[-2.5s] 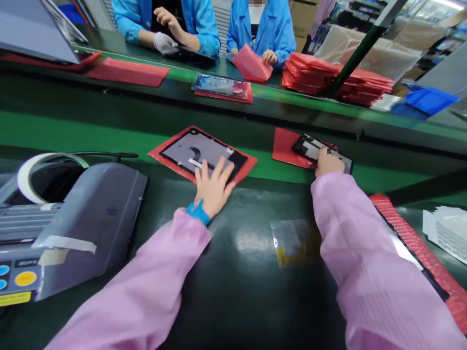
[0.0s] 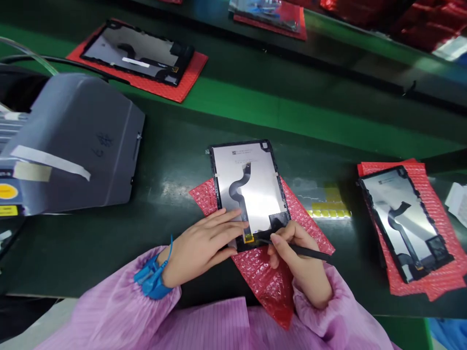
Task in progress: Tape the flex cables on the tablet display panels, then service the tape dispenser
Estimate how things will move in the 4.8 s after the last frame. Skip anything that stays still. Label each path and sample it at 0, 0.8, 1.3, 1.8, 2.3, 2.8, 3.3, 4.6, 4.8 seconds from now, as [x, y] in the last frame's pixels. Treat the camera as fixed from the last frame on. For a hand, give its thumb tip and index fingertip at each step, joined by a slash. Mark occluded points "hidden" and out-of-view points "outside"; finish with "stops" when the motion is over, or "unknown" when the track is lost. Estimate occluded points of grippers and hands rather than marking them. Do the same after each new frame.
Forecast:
black tweezers: [301, 250] [294, 252] [301, 256] [298, 265] [295, 275] [300, 271] [296, 232] [269, 165] [317, 190]
white tape strip: hidden hidden hidden hidden [38, 224] [80, 238] [252, 237] [241, 214] [241, 214]
left hand: [239, 252]/[251, 234] [240, 254]/[254, 241] [239, 255]/[250, 242] [200, 262]/[215, 240] [66, 228]/[71, 224] [92, 259]/[91, 264] [246, 273]/[252, 251] [229, 235]/[238, 214] [238, 275]/[261, 246]

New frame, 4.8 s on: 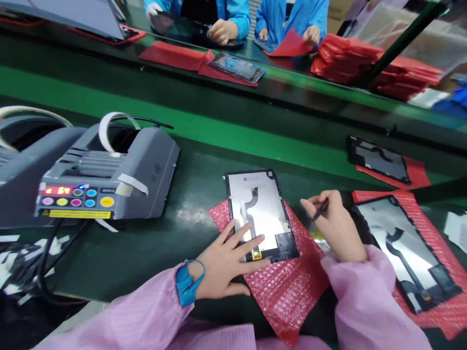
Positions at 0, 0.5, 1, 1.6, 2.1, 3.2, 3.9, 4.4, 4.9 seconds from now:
tablet display panel with flex cable: [260, 216] [260, 216] [260, 216] [260, 216] [260, 216] [260, 216] [260, 216] [260, 216] [250, 176]
tablet display panel with flex cable: [379, 160] [379, 160] [379, 160] [379, 160] [379, 160] [463, 129] [455, 220] [448, 296] [448, 296]
red bubble wrap sleeve: [398, 172] [398, 172] [398, 172] [398, 172] [398, 172] [450, 141] outside outside outside
black tweezers: [318, 213] [317, 242] [302, 241] [250, 193] [330, 234] outside hidden hidden hidden
left hand: [249, 294]/[270, 263] [243, 235]/[248, 215] [231, 229]/[231, 204] [216, 210]/[227, 196] [222, 216]/[226, 199] [219, 189]/[218, 172] [220, 197]/[217, 182] [214, 215]/[219, 202] [205, 214]/[210, 208]
right hand: [301, 202]/[316, 205] [304, 230]/[312, 237] [286, 221]/[293, 229] [239, 205]/[246, 195] [320, 223]/[329, 226] outside unknown

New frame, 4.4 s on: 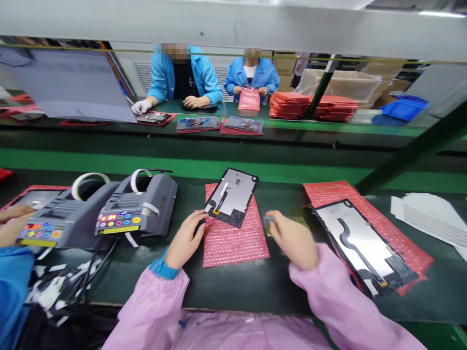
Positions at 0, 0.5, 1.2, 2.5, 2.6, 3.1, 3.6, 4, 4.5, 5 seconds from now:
tablet display panel with flex cable: [232, 197] [232, 196] [244, 216] [243, 221] [244, 224] [237, 242] [224, 229] [223, 249] [208, 254] [211, 255]
white tape strip: [222, 195] [222, 195] [234, 210] [235, 214] [236, 217] [257, 181] [226, 178] hidden hidden hidden
left hand: [204, 224]/[208, 217] [197, 222]/[201, 221] [240, 237]/[237, 217] [243, 246]/[243, 221] [242, 248]/[243, 225] [230, 256]/[228, 241] [216, 250]/[215, 227] [210, 255]/[215, 239] [179, 292]/[182, 269] [192, 263]/[196, 242]
right hand: [273, 225]/[268, 218] [228, 221]/[224, 208] [239, 224]/[235, 219] [240, 229]/[234, 229] [239, 231]/[234, 233] [253, 188]/[259, 191] [228, 185]/[230, 186] [217, 195]/[231, 208] outside [254, 254]/[262, 256]

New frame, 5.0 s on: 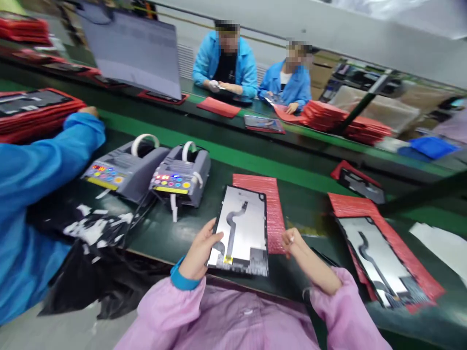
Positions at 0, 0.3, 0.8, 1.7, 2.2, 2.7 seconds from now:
tablet display panel with flex cable: [241, 230] [261, 207] [282, 203] hidden hidden hidden
red bubble wrap sleeve: [258, 212] [258, 212] [300, 205] hidden hidden hidden
left hand: [228, 231]/[227, 217] [247, 210]/[244, 196] [249, 218]/[243, 201] [269, 257]/[274, 250] [183, 300]/[189, 287] [93, 284]/[104, 278]
right hand: [283, 238]/[290, 242] [279, 211]/[293, 210] [302, 206]/[314, 206] [286, 248]/[280, 262] [202, 301]/[202, 287] [218, 265]/[220, 269]

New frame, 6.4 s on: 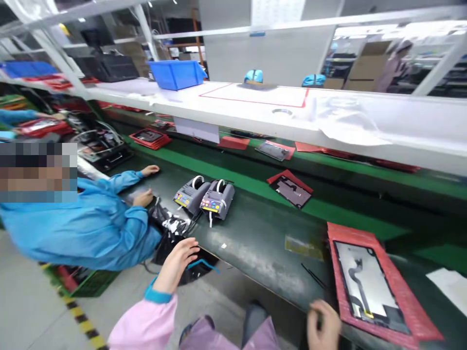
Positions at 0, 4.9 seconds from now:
left hand: [194, 247]/[194, 241] [218, 237]/[216, 233]

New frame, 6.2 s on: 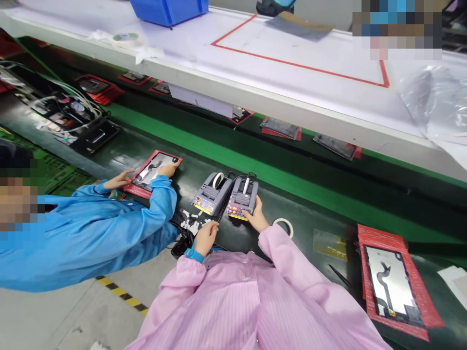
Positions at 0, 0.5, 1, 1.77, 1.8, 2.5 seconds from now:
left hand: [220, 226]/[218, 224] [231, 212]/[231, 212] [225, 206]/[228, 207] [243, 200]/[248, 195] [241, 198]/[247, 195] [217, 206]/[226, 195]
right hand: [241, 210]/[254, 194] [247, 199]/[250, 195] [246, 196]/[249, 195] [239, 209]/[252, 194] stops

